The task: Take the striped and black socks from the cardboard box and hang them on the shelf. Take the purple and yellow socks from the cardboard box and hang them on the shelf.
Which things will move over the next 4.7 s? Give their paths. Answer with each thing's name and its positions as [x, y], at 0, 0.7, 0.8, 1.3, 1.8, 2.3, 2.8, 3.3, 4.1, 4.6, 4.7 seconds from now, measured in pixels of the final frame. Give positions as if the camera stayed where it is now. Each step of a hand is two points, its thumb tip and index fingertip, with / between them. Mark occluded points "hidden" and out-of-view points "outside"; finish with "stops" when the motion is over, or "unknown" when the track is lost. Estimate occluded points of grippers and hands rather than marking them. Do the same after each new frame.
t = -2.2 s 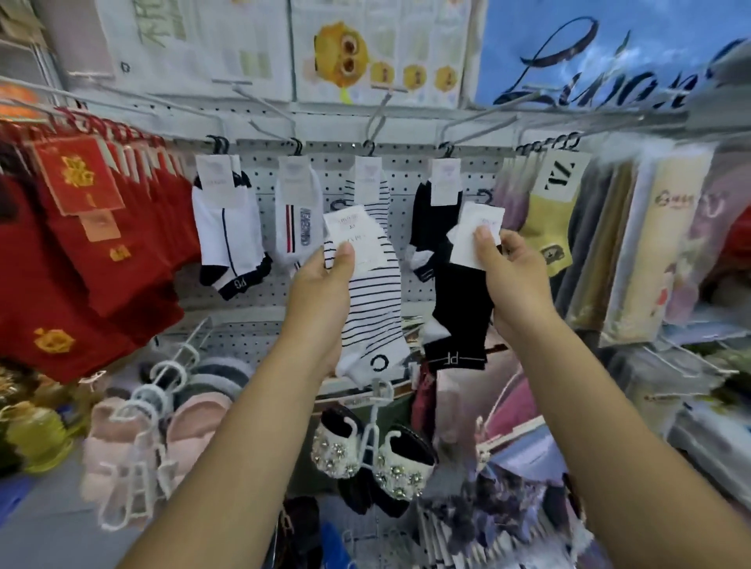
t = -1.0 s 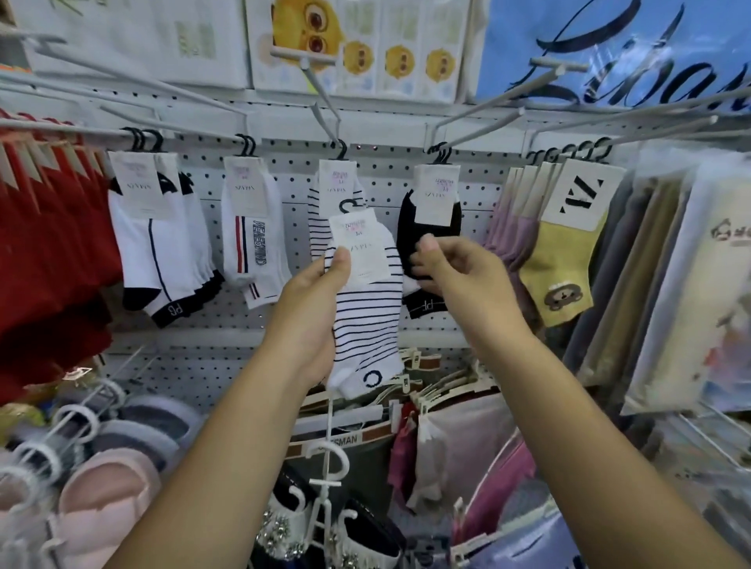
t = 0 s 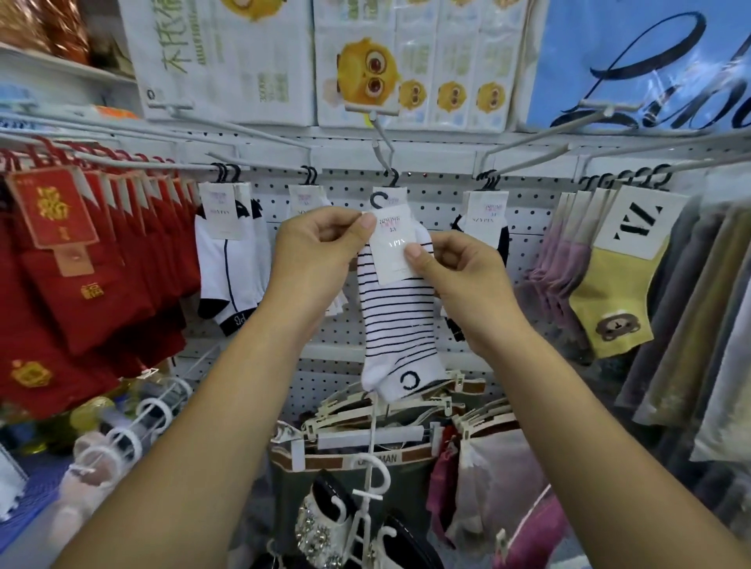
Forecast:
white socks with black stripes: [397, 299] [385, 259] [384, 260] [393, 254] [385, 262] stops
left hand: [369, 218]/[368, 219] [376, 190]/[379, 191] [375, 192]/[378, 193] [377, 196]/[376, 194] [353, 279]/[355, 251] outside/[281, 512] outside unknown
right hand: [411, 248]/[410, 245] [422, 167]/[381, 151] [421, 168]/[380, 154] [418, 179]/[383, 159] [403, 277]/[411, 237] outside/[382, 506] outside outside outside outside outside

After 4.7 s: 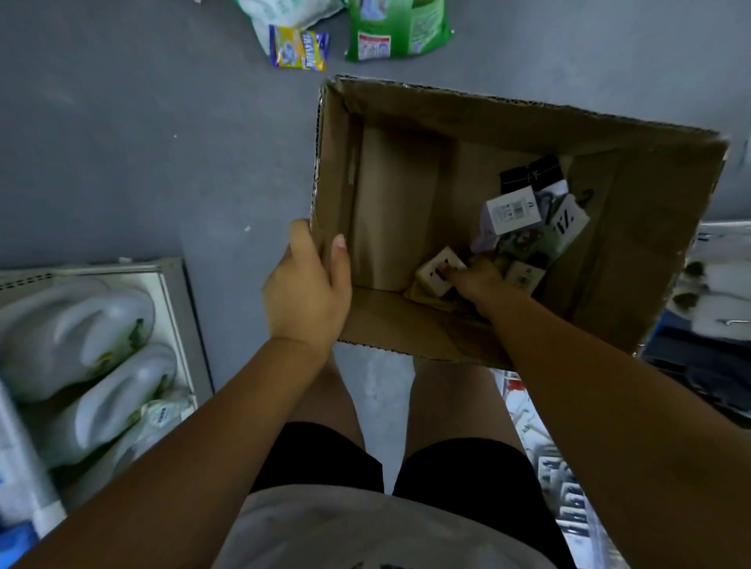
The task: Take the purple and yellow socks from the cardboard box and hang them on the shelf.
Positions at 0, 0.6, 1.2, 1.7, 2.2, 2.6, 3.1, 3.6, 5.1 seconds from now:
yellow bear socks: [434, 283] [465, 228] [463, 235] [544, 258] outside outside outside outside hidden
purple bear socks: [503, 221] [488, 246] [488, 248] hidden hidden hidden outside outside hidden
left hand: [335, 237]/[317, 238] [335, 236]/[317, 238] [336, 238]/[316, 238] [355, 233]/[307, 186] unknown
right hand: [440, 264]/[453, 263] [494, 207]/[507, 210] [494, 210]/[509, 219] [618, 266]/[623, 307] unknown

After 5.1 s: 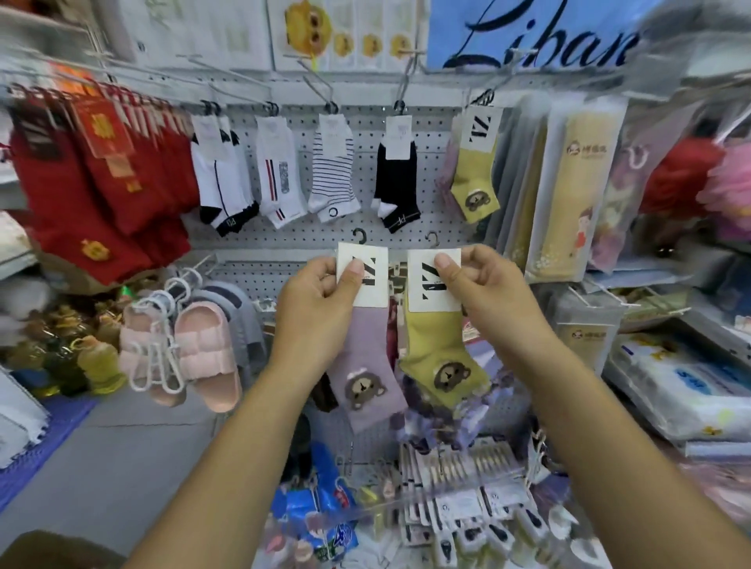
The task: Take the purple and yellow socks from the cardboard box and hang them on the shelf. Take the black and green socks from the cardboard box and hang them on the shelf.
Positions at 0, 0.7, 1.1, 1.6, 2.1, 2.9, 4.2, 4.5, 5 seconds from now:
yellow bear socks: [438, 331] [498, 176] [484, 175] [492, 193] [492, 193] [492, 193] hidden hidden hidden
purple bear socks: [363, 338] [407, 196] [428, 174] [473, 169] [488, 156] [480, 163] hidden hidden hidden
left hand: [356, 258]/[363, 274] [412, 135]/[415, 154] [426, 116]/[431, 134] [472, 117]/[481, 126] [492, 88]/[495, 79] [510, 78]/[512, 78] [106, 534]/[109, 514] outside outside
right hand: [443, 256]/[438, 267] [511, 104]/[512, 118] [496, 110]/[496, 116] [512, 122]/[498, 135] [511, 115]/[509, 119] [494, 125]/[496, 128] [192, 491]/[208, 458] outside outside

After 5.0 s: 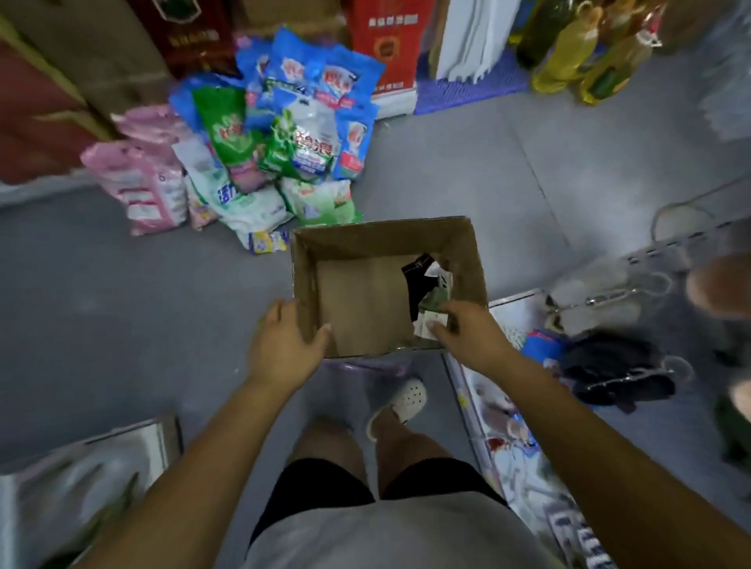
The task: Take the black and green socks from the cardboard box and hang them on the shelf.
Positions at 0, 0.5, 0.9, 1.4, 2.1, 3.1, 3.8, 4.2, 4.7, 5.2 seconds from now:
black socks with white heel: [419, 282] [415, 276] [411, 290] [385, 283] [385, 286] [343, 314] [365, 270] [443, 271] outside hidden
green bear socks: hidden hidden hidden [440, 279] [440, 279] [427, 290] [450, 259] [540, 350] outside hidden
left hand: [329, 322]/[295, 307] [310, 290]/[298, 302] [310, 291]/[299, 303] [312, 290]/[293, 297] [357, 269]/[369, 278] [340, 301]/[329, 305] [358, 254]/[356, 250] [455, 229]/[460, 224] outside unknown
right hand: [431, 324]/[436, 320] [408, 280]/[420, 269] [405, 278]/[426, 264] [386, 268]/[391, 270] [415, 270]/[407, 280] [432, 285]/[439, 290] [480, 250]/[477, 248] [604, 338]/[597, 321] unknown

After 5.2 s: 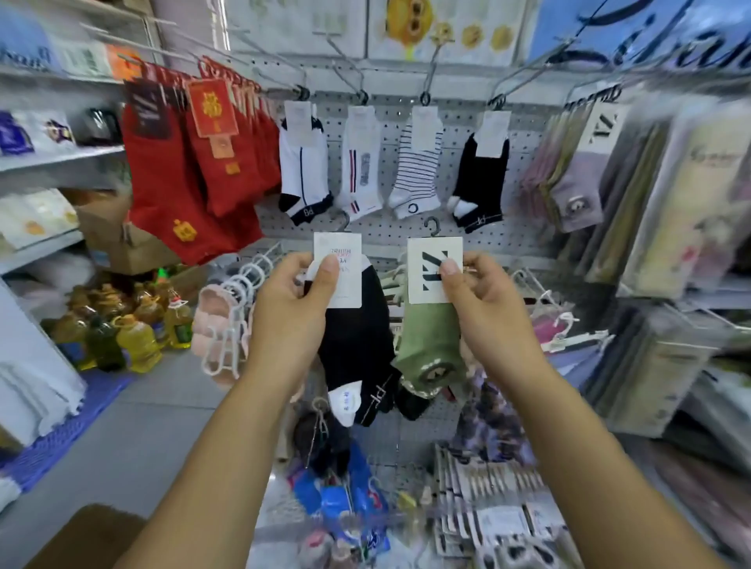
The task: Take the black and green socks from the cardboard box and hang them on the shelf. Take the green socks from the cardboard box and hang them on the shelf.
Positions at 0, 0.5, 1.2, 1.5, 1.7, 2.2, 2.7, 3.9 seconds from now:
black socks with white heel: [354, 328] [420, 227] [489, 174] [487, 175] [486, 175] [496, 178] stops
green bear socks: [432, 317] [501, 231] [582, 205] [596, 196] [610, 187] [623, 157] [619, 162] [623, 163]
left hand: [335, 253]/[339, 261] [418, 173]/[421, 167] [497, 125]/[492, 132] [487, 127]/[483, 132] [483, 132]/[475, 139] [559, 84]/[541, 66] [558, 104]/[540, 80] [357, 325]/[346, 293]
right hand: [445, 258]/[438, 265] [528, 185]/[519, 195] [610, 164]/[600, 174] [617, 155]/[608, 163] [632, 146]/[622, 152] [645, 108]/[637, 113] [628, 121]/[623, 124] [445, 315]/[449, 285]

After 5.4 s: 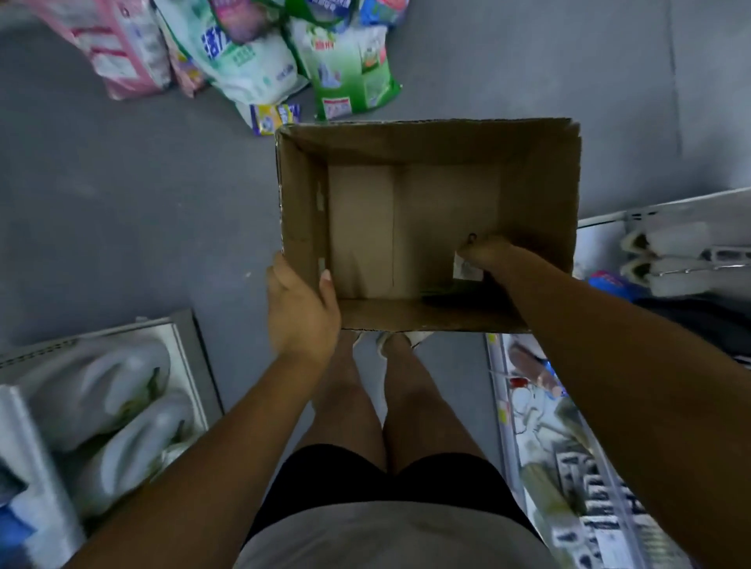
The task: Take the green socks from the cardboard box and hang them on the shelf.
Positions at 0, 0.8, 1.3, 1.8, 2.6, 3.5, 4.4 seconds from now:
green bear socks: [465, 279] [431, 242] [645, 500] outside hidden hidden hidden
left hand: [322, 273]/[274, 254] [326, 267]/[266, 246] [595, 447]/[556, 426] outside unknown
right hand: [461, 247]/[469, 252] [439, 226]/[439, 228] outside outside unknown

